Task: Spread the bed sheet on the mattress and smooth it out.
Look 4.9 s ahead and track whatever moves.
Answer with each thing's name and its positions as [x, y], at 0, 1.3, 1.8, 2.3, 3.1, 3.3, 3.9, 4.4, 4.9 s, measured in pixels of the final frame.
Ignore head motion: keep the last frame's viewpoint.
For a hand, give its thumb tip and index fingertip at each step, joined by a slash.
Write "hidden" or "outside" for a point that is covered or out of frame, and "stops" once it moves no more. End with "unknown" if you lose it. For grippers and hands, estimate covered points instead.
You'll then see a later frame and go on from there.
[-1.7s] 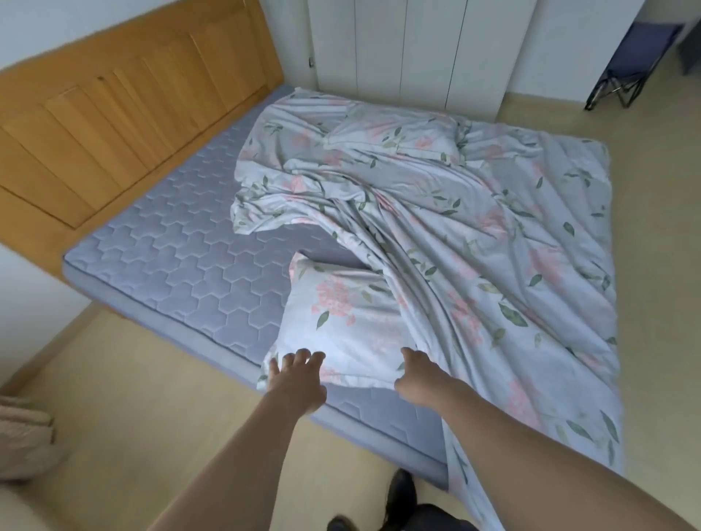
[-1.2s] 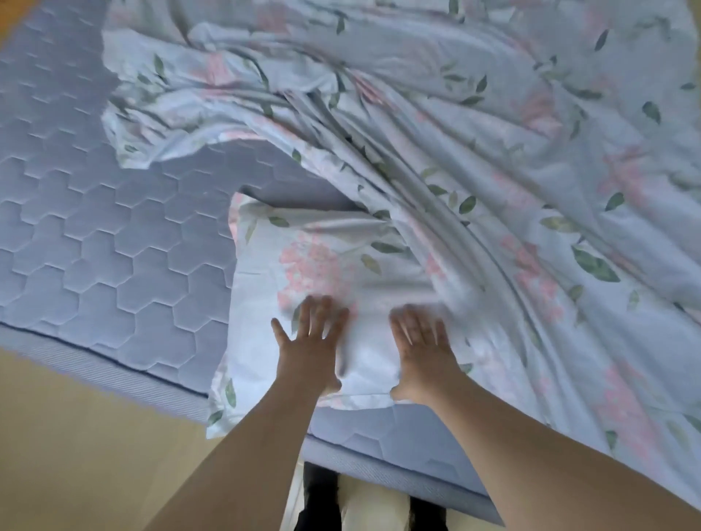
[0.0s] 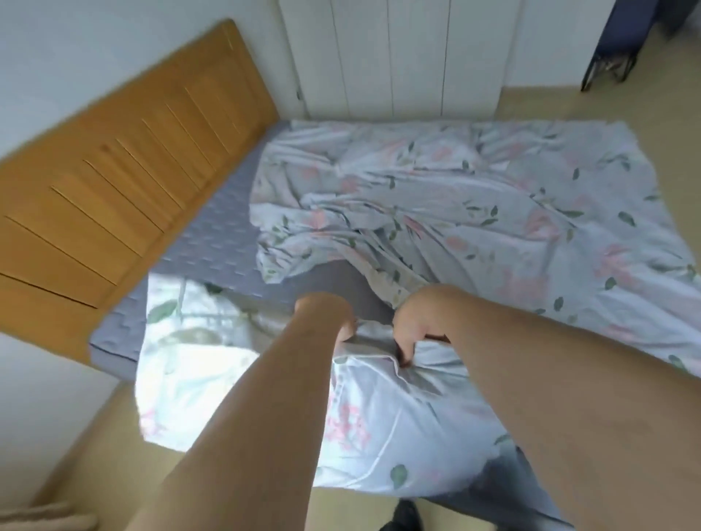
floral pillow: [350, 405] [581, 292] [549, 308] [556, 307] [565, 292] stops
floral bed sheet: [482, 224] [482, 224] [482, 224] [482, 224] [487, 268] [502, 250] [513, 255] [491, 281] [428, 257]
left hand: [343, 323]/[337, 321] [531, 280]/[545, 266] [518, 320]/[526, 293] [522, 322]/[528, 292] [523, 405]/[514, 403] [551, 426]/[514, 415] [447, 383]/[455, 364] [462, 429]/[485, 396] [362, 339]/[366, 329]
right hand: [398, 369]/[412, 351] [582, 299]/[577, 284] [556, 336]/[561, 307] [553, 333]/[562, 309] [581, 429]/[578, 421] [600, 448]/[600, 450] outside [546, 492]/[535, 437] [516, 427]/[515, 438]

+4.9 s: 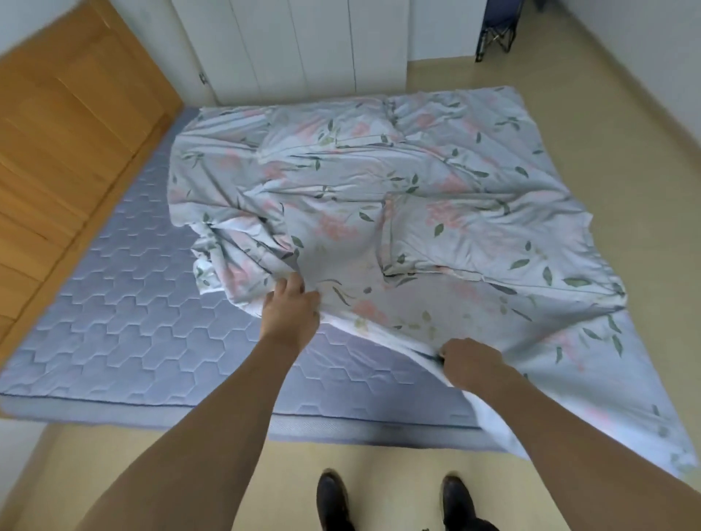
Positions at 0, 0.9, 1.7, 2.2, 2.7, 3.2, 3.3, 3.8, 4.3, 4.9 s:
floral bed sheet: [356, 224] [347, 213] [286, 212] [224, 225] [221, 216] [133, 233] [116, 239] [73, 244] outside outside
left hand: [307, 313]/[310, 303] [257, 318]/[262, 304] [107, 283]/[116, 280] [79, 336]/[77, 329] outside outside outside outside outside outside
right hand: [451, 358]/[451, 367] [378, 350]/[387, 368] [297, 333]/[305, 330] [161, 318]/[170, 319] [52, 323]/[90, 281] [31, 299]/[42, 309] outside/[19, 308] outside outside outside

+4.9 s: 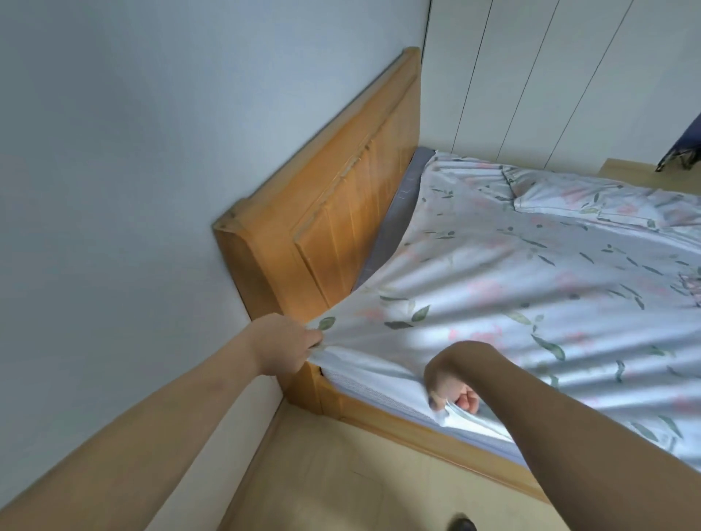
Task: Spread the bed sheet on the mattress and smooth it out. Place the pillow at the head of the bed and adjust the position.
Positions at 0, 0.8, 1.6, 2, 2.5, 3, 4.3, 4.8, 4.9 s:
floral bed sheet: [553, 296] [453, 292] [444, 297] [427, 289] [414, 290] [404, 287] [424, 267] [418, 257] [416, 251]
left hand: [310, 342]/[311, 341] [294, 398]/[298, 394] [344, 377]/[345, 376] [348, 354]/[348, 360] [332, 350]/[334, 352] [318, 356]/[323, 354] [364, 303]/[364, 304] [354, 296]/[353, 299] [351, 298]/[348, 302]
right hand: [444, 412]/[448, 405] [364, 404]/[363, 410] [393, 348]/[393, 353] [367, 322]/[374, 330] [368, 333]/[364, 331] [347, 316]/[346, 317] [385, 281]/[388, 286] [381, 274]/[380, 278] [373, 269]/[373, 273]

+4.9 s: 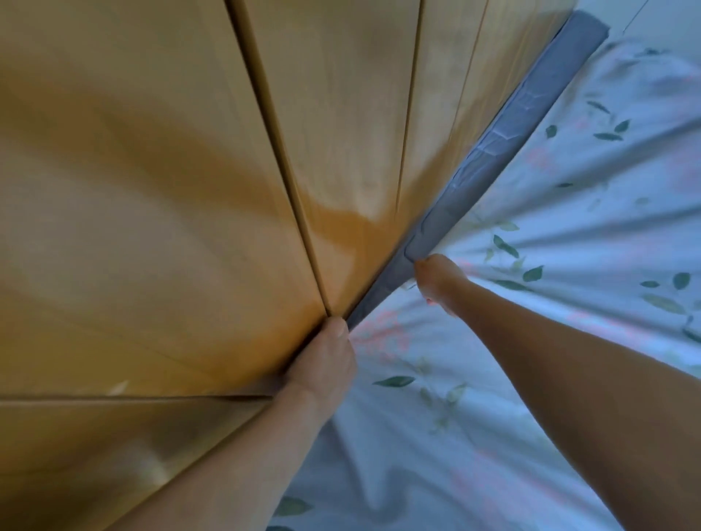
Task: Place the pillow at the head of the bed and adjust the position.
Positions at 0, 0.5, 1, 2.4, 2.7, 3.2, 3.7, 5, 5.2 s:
floral bed sheet: [580, 274] [612, 289] [581, 271] [634, 248] [634, 238] [622, 199] [622, 196] [603, 258] [597, 287]
left hand: [347, 354]/[339, 352] [400, 324]/[401, 316] [448, 300]/[436, 269] [480, 194]/[490, 178] [458, 190]/[462, 176] [495, 162]/[491, 159] [518, 123]/[523, 114] [481, 207]/[479, 182] [482, 209]/[476, 185]
right hand: [427, 272]/[422, 277] [494, 261]/[491, 261] [509, 275]/[527, 250] [518, 264]/[532, 245] [563, 219]/[576, 201] [545, 228]/[560, 216] [546, 230]/[562, 213] [549, 227]/[566, 214] [522, 257]/[536, 233]

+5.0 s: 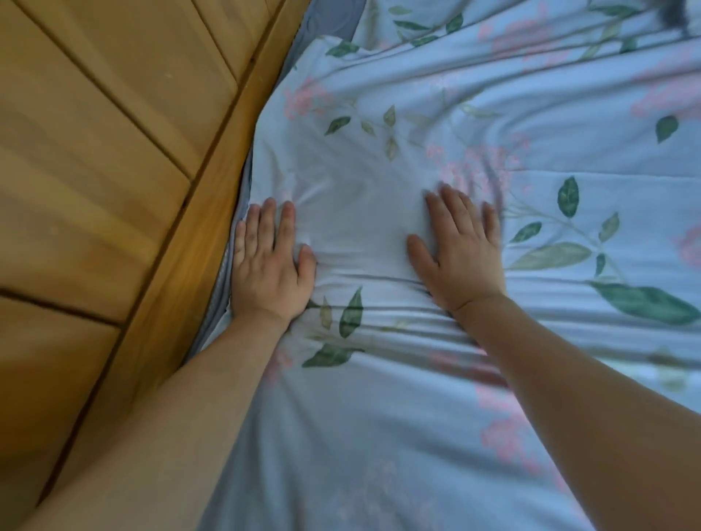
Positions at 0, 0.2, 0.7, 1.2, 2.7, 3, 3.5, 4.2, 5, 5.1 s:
floral bed sheet: [515, 252] [526, 315] [540, 407] outside outside outside outside hidden hidden hidden
left hand: [302, 246]/[284, 205] [300, 254]/[279, 214] [256, 363]/[231, 313] outside outside outside outside unknown
right hand: [411, 237]/[432, 196] [375, 336]/[391, 265] [355, 381]/[378, 322] outside outside outside outside unknown

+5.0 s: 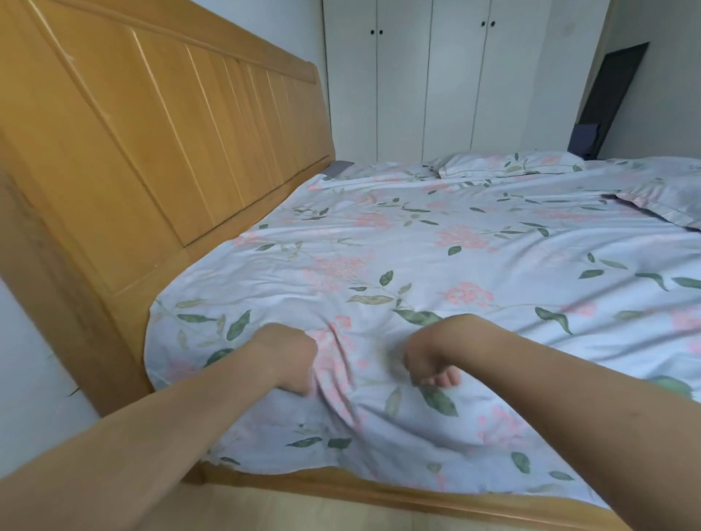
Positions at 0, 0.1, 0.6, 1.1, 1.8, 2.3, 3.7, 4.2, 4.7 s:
floral bed sheet: [471, 274] [445, 273] [387, 270] [465, 274] [629, 287] [684, 294] outside outside outside
left hand: [305, 379]/[300, 365] [246, 359]/[250, 353] [144, 342]/[162, 355] [372, 318]/[367, 313] [610, 383]/[609, 377] outside outside outside outside
right hand: [430, 379]/[447, 391] [360, 368]/[370, 365] [276, 364]/[279, 369] [476, 331]/[484, 333] outside outside outside outside outside

